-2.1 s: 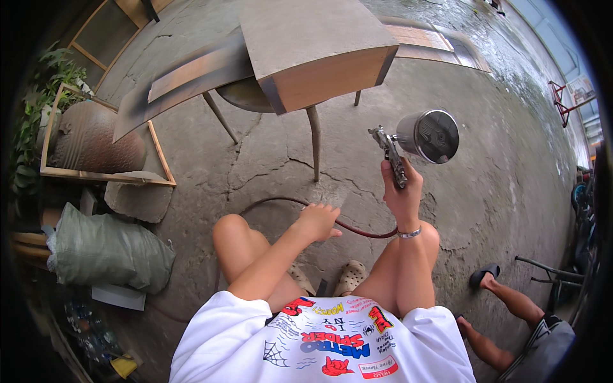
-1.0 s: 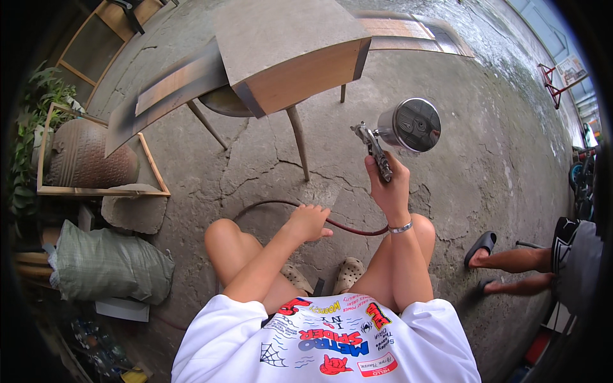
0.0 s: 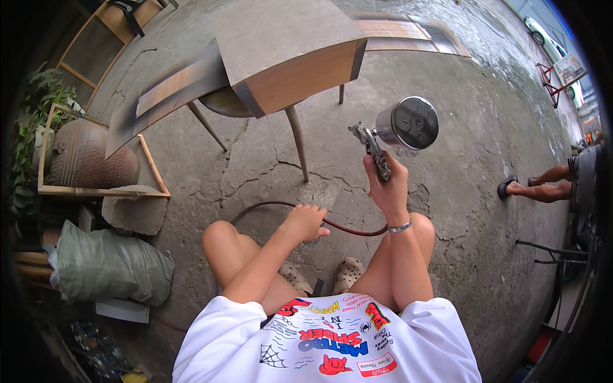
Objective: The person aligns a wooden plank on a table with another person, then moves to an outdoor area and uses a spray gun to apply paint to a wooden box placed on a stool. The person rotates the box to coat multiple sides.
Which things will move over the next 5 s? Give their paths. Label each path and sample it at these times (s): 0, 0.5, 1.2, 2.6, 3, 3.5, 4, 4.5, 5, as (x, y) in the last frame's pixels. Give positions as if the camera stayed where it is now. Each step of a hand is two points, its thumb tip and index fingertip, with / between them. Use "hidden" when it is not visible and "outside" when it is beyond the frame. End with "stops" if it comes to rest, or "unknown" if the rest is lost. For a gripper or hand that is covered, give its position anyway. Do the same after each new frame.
metal spray gun with paint cup: (388, 136) (384, 134) (383, 135) (378, 134) (377, 133) (376, 131) (369, 131) (354, 136) (360, 136)
right hand: (364, 158)/(370, 156) (361, 157)/(368, 154) (359, 157)/(366, 155) (355, 159)/(362, 155) (355, 158)/(361, 155) (356, 152)/(363, 155) (345, 156)/(353, 153) (338, 164)/(348, 157) (338, 163)/(347, 159)

